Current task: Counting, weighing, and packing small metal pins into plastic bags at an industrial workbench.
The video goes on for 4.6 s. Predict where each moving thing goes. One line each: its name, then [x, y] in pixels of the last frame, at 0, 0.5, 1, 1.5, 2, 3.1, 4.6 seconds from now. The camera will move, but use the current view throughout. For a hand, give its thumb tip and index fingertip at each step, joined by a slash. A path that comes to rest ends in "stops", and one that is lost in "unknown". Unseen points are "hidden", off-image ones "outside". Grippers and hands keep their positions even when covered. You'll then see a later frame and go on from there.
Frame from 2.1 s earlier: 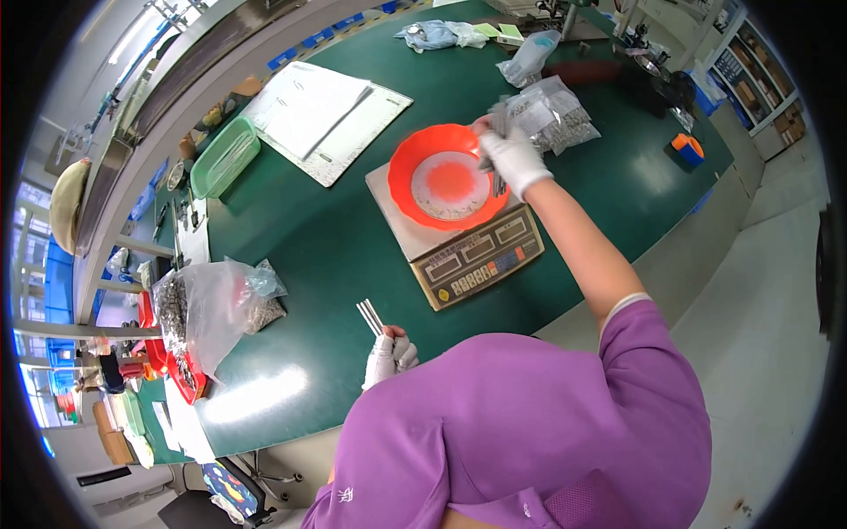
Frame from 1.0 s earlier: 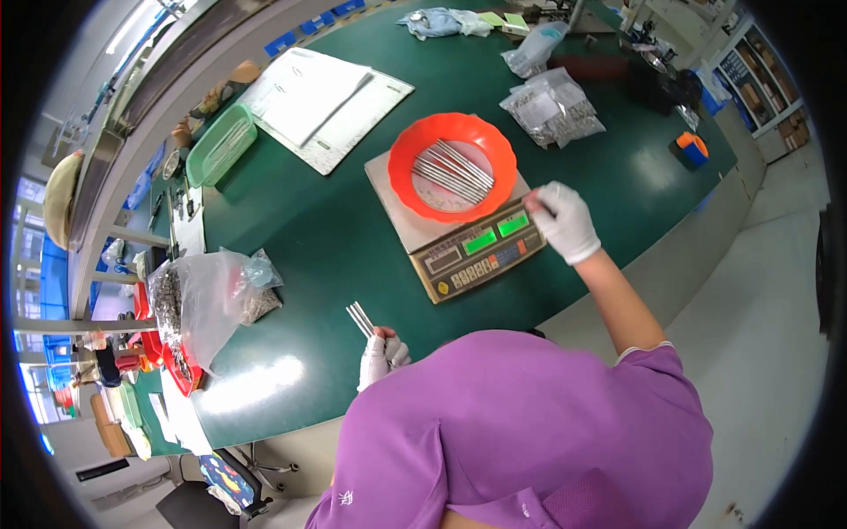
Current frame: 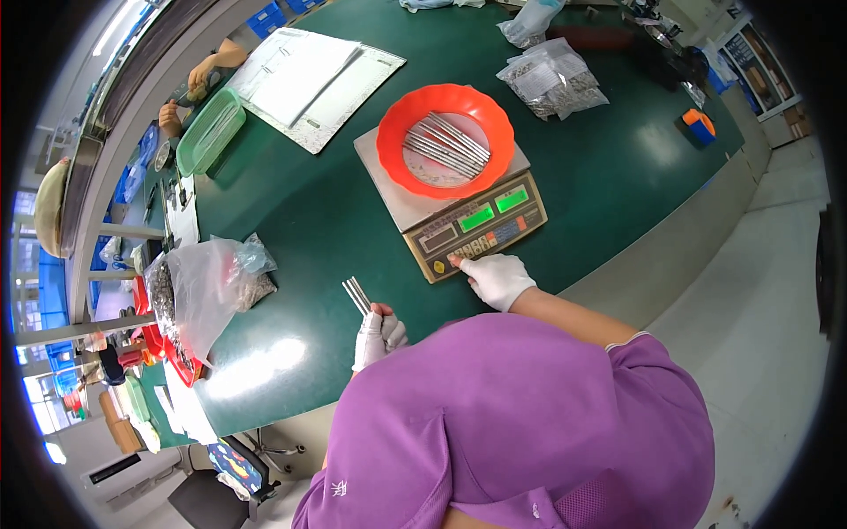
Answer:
small bunch of metal pins: [359, 298] [363, 294] [364, 294] [371, 291] [389, 296] [325, 493] [194, 432]
left hand: [373, 303]/[387, 312] [376, 301]/[389, 310] [378, 301]/[391, 310] [384, 299]/[397, 307] [405, 297]/[416, 297] [323, 483]/[327, 483] [198, 433]/[195, 426]
right hand: [473, 276]/[463, 266] [505, 271]/[493, 252] [506, 269]/[501, 261] [515, 260]/[509, 253] [465, 284]/[455, 272] [332, 404]/[334, 404] [193, 406]/[195, 403]

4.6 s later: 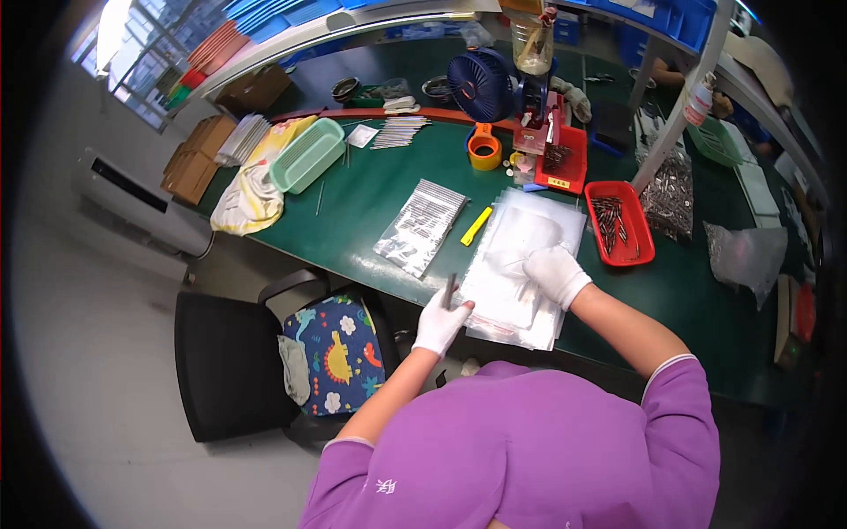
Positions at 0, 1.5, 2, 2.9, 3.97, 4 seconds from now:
small bunch of metal pins: [449, 294] [512, 228] [512, 227] [503, 254] [639, 315] [641, 310]
clear plastic zip bag: [520, 254] [582, 245] [617, 317] [612, 301] stops
clear plastic zip bag: hidden hidden [539, 254] [578, 239] [660, 318] [664, 312]
left hand: [473, 304]/[458, 288] [515, 239]/[518, 228] [519, 239]/[522, 227] [508, 269]/[507, 256] [641, 325]/[640, 322] [643, 320]/[642, 318]
right hand: [535, 273]/[536, 273] [649, 209]/[642, 212] [646, 319]/[657, 321] [660, 216]/[655, 219] [684, 321]/[690, 304] [683, 321]/[690, 303]

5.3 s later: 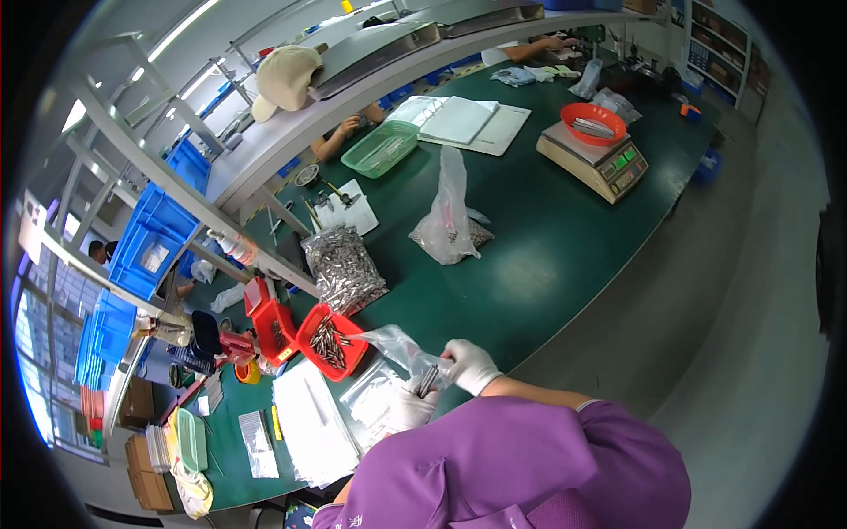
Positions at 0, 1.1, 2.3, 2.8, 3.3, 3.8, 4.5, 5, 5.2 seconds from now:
small bunch of metal pins: [426, 382] [388, 378] [387, 397] [327, 405] [374, 420] [380, 406] [391, 409] [383, 397] [385, 396]
clear plastic zip bag: [372, 398] [372, 398] [372, 398] [396, 399] [385, 404] [386, 392] [369, 394] [386, 407] [372, 406]
clear plastic zip bag: [401, 352] [416, 360] [444, 327] stops
left hand: [434, 388]/[430, 387] [399, 384]/[388, 387] [377, 406]/[375, 405] [345, 407]/[338, 407] [388, 416]/[388, 417] [398, 406]/[400, 407] [404, 414]/[402, 414] [387, 403]/[370, 395] [397, 404]/[384, 403]
right hand: [442, 364]/[447, 361] [442, 347]/[439, 315] [477, 334]/[464, 326] [430, 410]/[422, 403] [405, 412]/[406, 407] [404, 418]/[394, 402] [404, 403]/[407, 401] [404, 392]/[400, 391] [401, 397]/[399, 386]

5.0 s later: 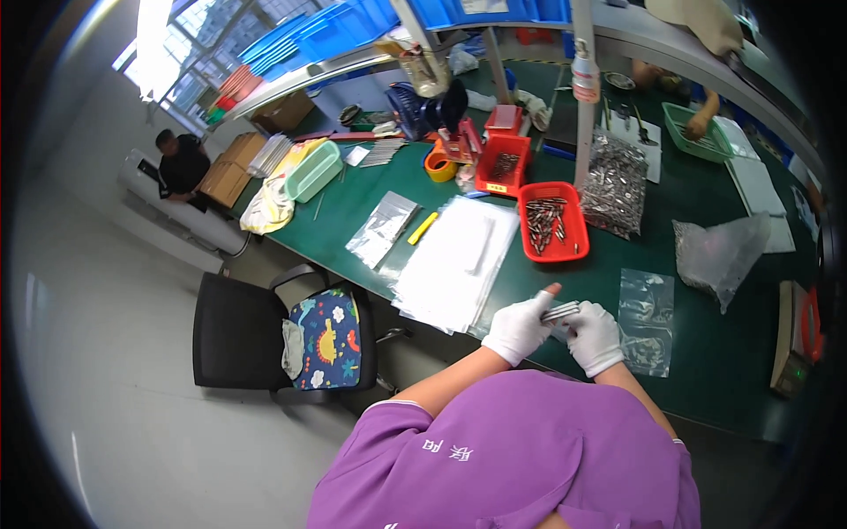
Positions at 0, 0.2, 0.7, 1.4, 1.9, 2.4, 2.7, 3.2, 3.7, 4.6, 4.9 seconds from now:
small bunch of metal pins: [560, 313] [563, 314] [526, 297] [527, 311] [544, 318] [541, 312] [562, 336] [596, 368] [595, 361] [615, 369] [537, 319]
clear plastic zip bag: [556, 324] [547, 311] [552, 310] [542, 293] [555, 293] stops
clear plastic zip bag: [646, 321] [646, 321] [646, 321] [643, 317] [622, 315] [611, 339] [609, 341] [606, 319] [608, 313] [635, 352] [615, 373]
left hand: [556, 321]/[553, 300] [564, 331]/[554, 318] [520, 310]/[514, 305] [522, 324]/[522, 313] [543, 328]/[541, 311] [544, 326]/[532, 305] [564, 350]/[560, 343] [586, 375]/[591, 360] [582, 359]/[587, 347] [610, 378]/[617, 358] [542, 335]/[528, 309]
right hand: [572, 326]/[572, 322] [566, 327]/[576, 318] [585, 325]/[585, 320] [640, 365]/[639, 355] [660, 353]/[659, 346] [633, 375]/[648, 374] [626, 375]/[633, 375] [588, 386]/[585, 374] [590, 374]/[589, 357] [606, 335]/[618, 308] [572, 393]/[573, 360]

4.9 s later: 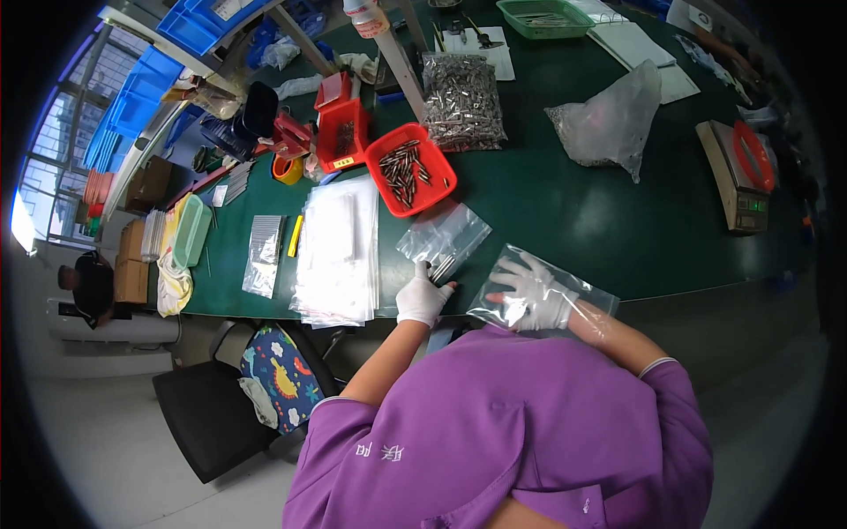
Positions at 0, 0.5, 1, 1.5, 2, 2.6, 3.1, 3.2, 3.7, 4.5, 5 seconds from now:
small bunch of metal pins: [441, 270] [447, 262] [447, 266] [459, 268] [484, 257] [526, 280] [508, 272] [491, 263] [469, 264] [437, 251] [482, 230]
clear plastic zip bag: [443, 238] [443, 236] [445, 238] [431, 246] [438, 248] [489, 245] [485, 229] [490, 226] [492, 225] [487, 232] [526, 238]
clear plastic zip bag: [540, 294] [510, 296] [507, 296] [502, 268] [503, 262] [505, 247] [494, 230] [496, 226] [497, 225] [485, 232] [522, 237]
left hand: [453, 283]/[427, 264] [444, 275]/[431, 264] [442, 278]/[434, 267] [456, 277]/[449, 263] [473, 275]/[476, 241] [512, 296]/[531, 262] [501, 284]/[495, 256] [487, 278]/[480, 252] [482, 275]/[464, 251] [445, 262]/[447, 248] [483, 243]/[491, 233]
right hand: [509, 329]/[495, 295] [485, 331]/[465, 304] [478, 329]/[457, 302] [457, 258]/[451, 239] [459, 257]/[452, 256] [464, 241]/[463, 222] [477, 225]/[476, 201] [479, 228]/[480, 201] [479, 226]/[477, 213] [455, 291]/[455, 263] [537, 278]/[537, 264]

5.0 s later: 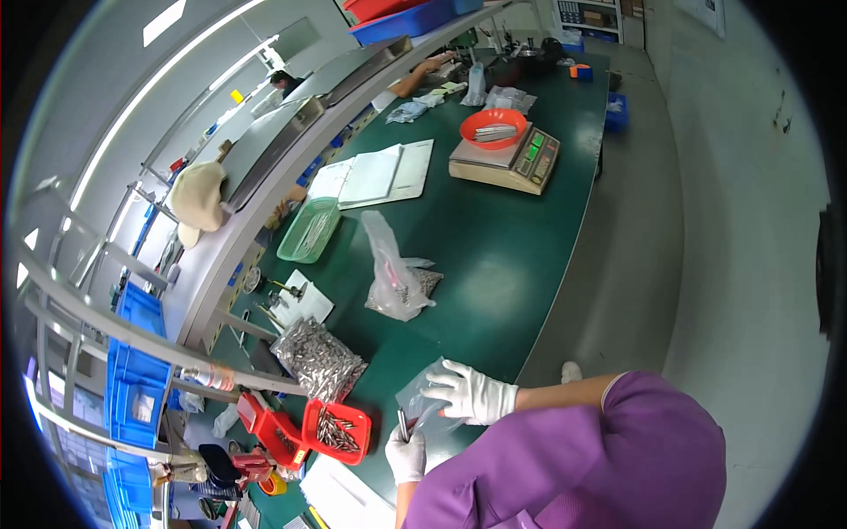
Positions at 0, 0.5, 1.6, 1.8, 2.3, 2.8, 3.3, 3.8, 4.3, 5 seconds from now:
small bunch of metal pins: [404, 426] [451, 348] [509, 285] [520, 261] [522, 262] [505, 201] [515, 215] [503, 242] [517, 284] [519, 280]
clear plastic zip bag: [431, 401] [489, 212] [507, 140] [507, 140] [507, 141] [543, 121] [501, 183] [508, 172] [495, 141] [495, 141]
clear plastic zip bag: [431, 401] [489, 212] [507, 140] [507, 140] [507, 141] [543, 121] [501, 183] [508, 172] [495, 141] [495, 141]
left hand: [413, 432]/[411, 421] [460, 344]/[475, 341] [515, 282]/[520, 277] [525, 259]/[533, 254] [528, 259]/[534, 254] [528, 180]/[504, 200] [527, 202]/[521, 204] [511, 224]/[499, 229] [518, 272]/[514, 271] [515, 269]/[513, 270]
right hand: [456, 418]/[447, 412] [530, 199]/[526, 196] [610, 119]/[604, 121] [597, 113]/[591, 115] [531, 129]/[536, 145] [551, 97]/[544, 97] [535, 161]/[504, 163] [502, 137]/[500, 136] [520, 101]/[508, 91] [541, 75]/[536, 74]

